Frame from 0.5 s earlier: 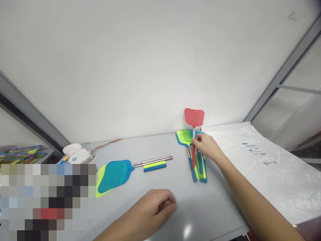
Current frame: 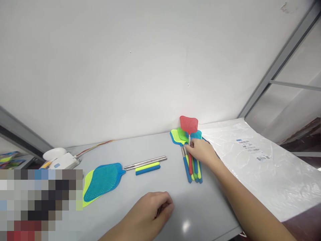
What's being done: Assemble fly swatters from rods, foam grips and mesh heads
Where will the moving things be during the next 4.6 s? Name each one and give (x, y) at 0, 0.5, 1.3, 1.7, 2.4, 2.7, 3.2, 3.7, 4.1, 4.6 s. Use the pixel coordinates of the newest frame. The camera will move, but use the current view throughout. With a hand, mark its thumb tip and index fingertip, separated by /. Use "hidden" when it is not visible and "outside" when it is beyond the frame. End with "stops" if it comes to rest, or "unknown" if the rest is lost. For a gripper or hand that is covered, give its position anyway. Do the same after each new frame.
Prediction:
red fly swatter: (190, 141) (188, 146) (181, 147) stops
telescopic metal rod: (145, 161) (145, 161) (145, 161) (145, 161) (145, 161) (145, 161) (145, 161) (145, 161) (139, 168) (137, 170)
blue foam grip: (148, 170) (148, 170) (148, 170) (148, 170) (148, 170) (148, 170) (148, 170) (148, 170) (154, 178) (155, 178)
left hand: (173, 205)/(170, 217) (173, 206)/(172, 217) (171, 209)/(171, 218) (165, 201)/(165, 210) (131, 165)/(130, 165) (131, 168)/(131, 167) (132, 169)/(132, 170) (142, 177)/(140, 177) (147, 187)/(148, 186) (144, 189)/(148, 183)
right hand: (188, 145)/(192, 151) (188, 151)/(192, 156) (188, 144)/(195, 149) (195, 152)/(197, 151) (199, 149)/(201, 153) (202, 154)/(205, 161) (199, 151)/(203, 157) (161, 160)/(165, 165) (147, 161)/(149, 164) (141, 166)/(143, 169)

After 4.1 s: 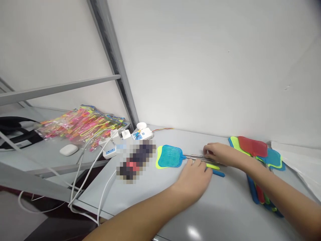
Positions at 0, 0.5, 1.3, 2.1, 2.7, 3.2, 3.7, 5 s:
telescopic metal rod: (202, 157) (201, 157) (293, 154) (286, 155) (255, 157) (250, 165) (245, 169) (256, 161)
blue foam grip: (215, 172) (215, 173) (213, 173) (219, 183) (219, 182) (219, 182) (222, 181) (235, 177)
left hand: (207, 177)/(207, 176) (204, 176)/(207, 174) (208, 175)/(206, 174) (226, 185)/(221, 187) (222, 185)/(218, 186) (223, 185)/(215, 187) (225, 188)/(217, 188) (231, 189)/(217, 192)
right hand: (207, 154)/(207, 157) (201, 156)/(202, 159) (274, 148)/(277, 148) (261, 146)/(266, 149) (234, 152)/(234, 157) (238, 139)/(237, 154) (242, 143)/(244, 162) (276, 124)/(280, 139)

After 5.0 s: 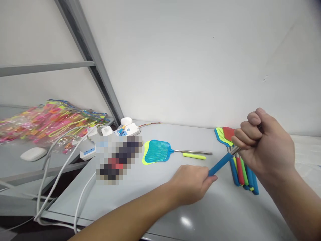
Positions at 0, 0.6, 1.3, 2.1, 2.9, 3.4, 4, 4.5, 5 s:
telescopic metal rod: (237, 149) (223, 151) (198, 161) (211, 146) (219, 143) (217, 145) (185, 153) (184, 154) (197, 162)
blue foam grip: (219, 166) (202, 163) (191, 167) (205, 159) (213, 160) (212, 164) (188, 177) (188, 179) (193, 198)
blue mesh swatter head: (159, 151) (159, 151) (159, 151) (159, 151) (159, 151) (159, 151) (159, 151) (157, 152) (200, 120)
left hand: (215, 177)/(203, 182) (185, 147)/(203, 161) (183, 149)/(198, 164) (201, 155)/(204, 174) (212, 169)/(206, 187) (215, 174)/(207, 191) (179, 145)/(190, 159) (177, 151)/(190, 164) (196, 157)/(202, 167)
right hand: (255, 111)/(258, 125) (244, 122)/(244, 139) (210, 139)/(213, 162) (216, 116)/(219, 126) (221, 113)/(225, 121) (217, 116)/(222, 123) (189, 117)/(175, 127) (160, 152)/(164, 143) (206, 118)/(205, 124)

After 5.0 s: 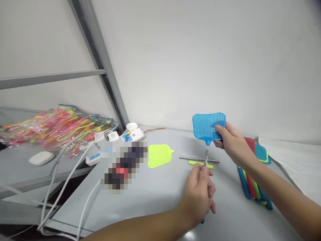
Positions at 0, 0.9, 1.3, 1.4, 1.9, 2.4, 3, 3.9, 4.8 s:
telescopic metal rod: (206, 171) (218, 178) (218, 179) (217, 180) (212, 180) (213, 183) (216, 183) (224, 174) (236, 166)
blue foam grip: (204, 211) hidden hidden hidden (196, 210) (200, 209) (200, 206) (197, 208) (196, 206)
blue mesh swatter head: (209, 127) (245, 145) (242, 146) (240, 147) (238, 148) (243, 151) (252, 149) (286, 128) outside
left hand: (205, 166)/(211, 176) (218, 176)/(221, 186) (217, 176)/(222, 189) (217, 176)/(222, 189) (216, 174)/(220, 185) (219, 173)/(225, 186) (220, 174)/(222, 187) (221, 173)/(223, 189) (221, 175)/(223, 190)
right hand: (214, 126)/(213, 131) (249, 148)/(244, 148) (246, 150)/(242, 148) (243, 152)/(239, 147) (241, 153)/(239, 153) (222, 165)/(226, 175) (229, 162)/(227, 166) (231, 158)/(224, 170) (230, 164)/(225, 172)

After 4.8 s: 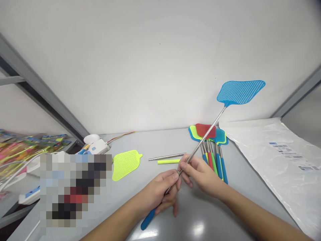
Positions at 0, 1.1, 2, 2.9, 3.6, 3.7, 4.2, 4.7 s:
telescopic metal rod: (190, 161) (201, 149) (215, 141) (222, 140) (219, 145) (219, 145) (223, 147) (225, 155)
blue foam grip: (151, 216) (147, 213) (146, 211) (174, 177) (170, 175) (170, 176) (169, 176) (166, 179)
blue mesh swatter head: (240, 92) (272, 69) (274, 78) hidden hidden hidden hidden hidden
left hand: (178, 173)/(180, 188) (178, 174)/(178, 191) (177, 173)/(178, 193) (174, 172)/(175, 189) (171, 172)/(168, 186) (171, 172)/(167, 186) (169, 173)/(165, 186) (169, 174)/(164, 188)
right hand: (182, 161)/(182, 169) (195, 150)/(191, 156) (204, 145)/(200, 149) (215, 139)/(208, 147) (210, 139)/(202, 146) (204, 142)/(196, 152) (220, 135)/(201, 135) (196, 153)/(177, 153)

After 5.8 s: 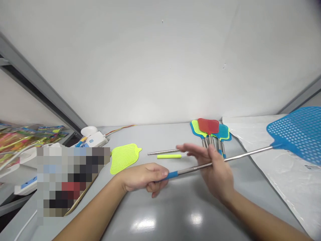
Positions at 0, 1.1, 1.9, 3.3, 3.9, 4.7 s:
telescopic metal rod: (218, 162) (191, 163) (186, 158) (234, 138) (221, 141) (217, 147)
blue foam grip: (166, 177) (164, 173) (161, 171) (228, 156) (221, 162) (222, 160)
blue mesh swatter head: (298, 134) (255, 145) (243, 130) (243, 109) (220, 119) (215, 130)
left hand: (167, 172)/(158, 185) (167, 168)/(159, 181) (164, 168)/(159, 178) (171, 159)/(175, 165) (160, 148)/(162, 154) (162, 155)/(162, 157)
right hand: (216, 143)/(191, 143) (242, 140)/(209, 130) (228, 134)/(221, 132) (228, 139)/(230, 129) (219, 144)/(222, 135) (185, 151)/(180, 149)

